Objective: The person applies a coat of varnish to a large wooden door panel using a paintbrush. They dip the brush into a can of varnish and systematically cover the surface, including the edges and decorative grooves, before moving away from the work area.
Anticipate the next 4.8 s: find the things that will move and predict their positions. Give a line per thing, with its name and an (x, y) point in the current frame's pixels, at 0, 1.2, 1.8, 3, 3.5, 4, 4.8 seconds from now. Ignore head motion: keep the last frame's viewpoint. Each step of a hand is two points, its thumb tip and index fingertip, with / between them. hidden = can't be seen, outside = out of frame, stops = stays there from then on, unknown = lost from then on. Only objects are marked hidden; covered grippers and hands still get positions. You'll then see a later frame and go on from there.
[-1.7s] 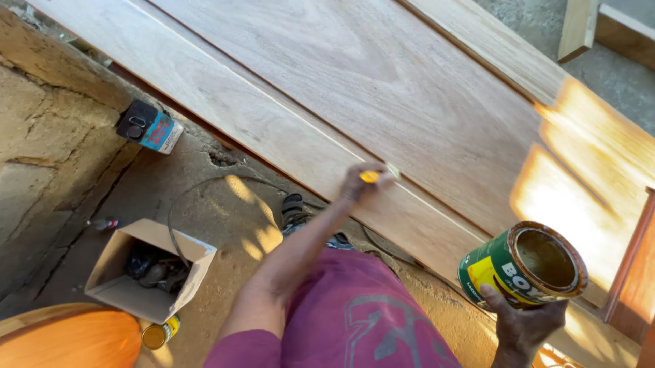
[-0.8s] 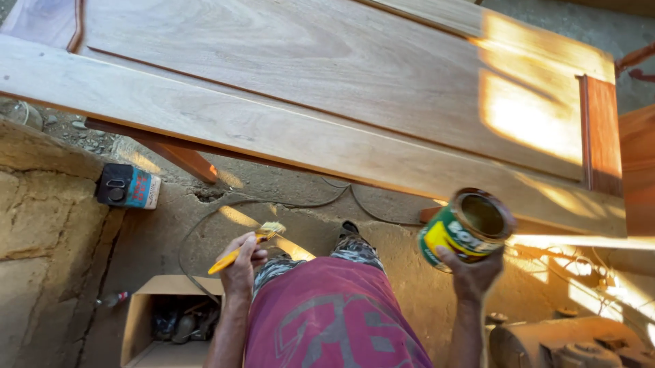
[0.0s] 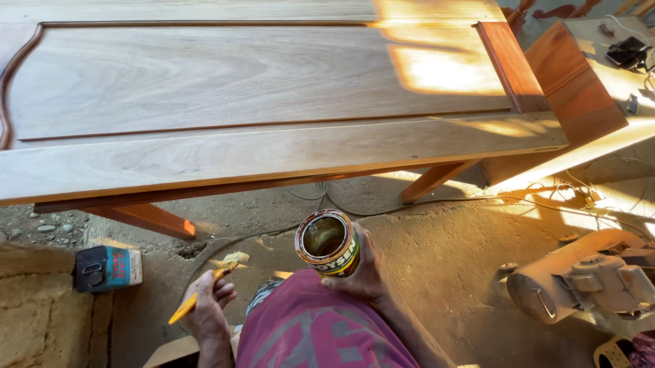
yellow-handled paintbrush: (212, 283) (207, 231) (238, 178) (268, 143) (281, 130) (303, 103) (316, 119)
open green and yellow varnish can: (329, 244) (331, 176) (332, 161) (326, 141) (331, 136) (330, 133) (329, 124)
left hand: (205, 275)/(213, 271) (203, 234)/(208, 227) (239, 197)/(236, 188) (268, 148)/(265, 144) (281, 130)/(276, 130) (312, 99)/(305, 102) (325, 117)/(314, 122)
right hand: (324, 281)/(350, 223) (336, 206)/(343, 153) (340, 188)/(344, 139) (333, 172)/(336, 114) (334, 167)/(341, 107) (331, 161)/(342, 104) (323, 155)/(333, 99)

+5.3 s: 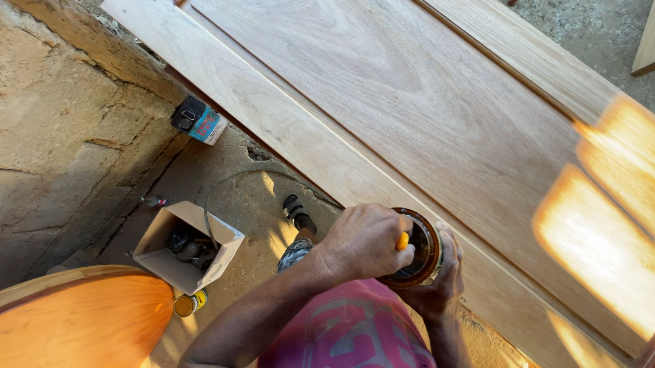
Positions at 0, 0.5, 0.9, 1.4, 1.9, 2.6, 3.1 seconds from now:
yellow-handled paintbrush: (403, 241) (399, 236) (379, 236) (382, 245) (368, 261) (368, 265) (359, 273)
open green and yellow varnish can: (414, 249) (413, 246) (416, 241) (418, 238) (404, 236) (396, 244) (399, 240)
left hand: (410, 254)/(398, 237) (416, 245)/(397, 237) (387, 240)/(388, 234) (382, 256)/(388, 243) (370, 277)/(371, 260) (369, 285)/(369, 279) (359, 300)/(361, 291)
right hand: (380, 266)/(444, 235) (381, 263)/(442, 231) (384, 261)/(447, 227) (383, 269)/(441, 227) (375, 265)/(429, 226) (373, 273)/(425, 227) (374, 269)/(429, 222)

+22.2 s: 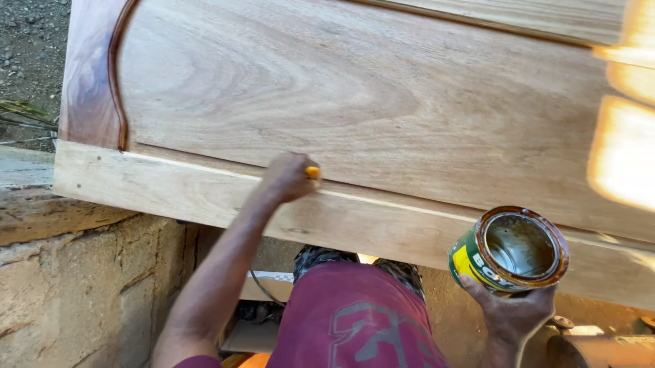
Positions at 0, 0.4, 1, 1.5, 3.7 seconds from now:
yellow-handled paintbrush: (313, 176) (457, 208) (349, 177) (515, 211) (429, 226)
open green and yellow varnish can: hidden (542, 265) (609, 255) (631, 271) hidden
left hand: (315, 183)/(320, 179) (455, 218)/(457, 214) (363, 186)/(358, 179) (513, 218)/(511, 213) (425, 236)/(433, 229)

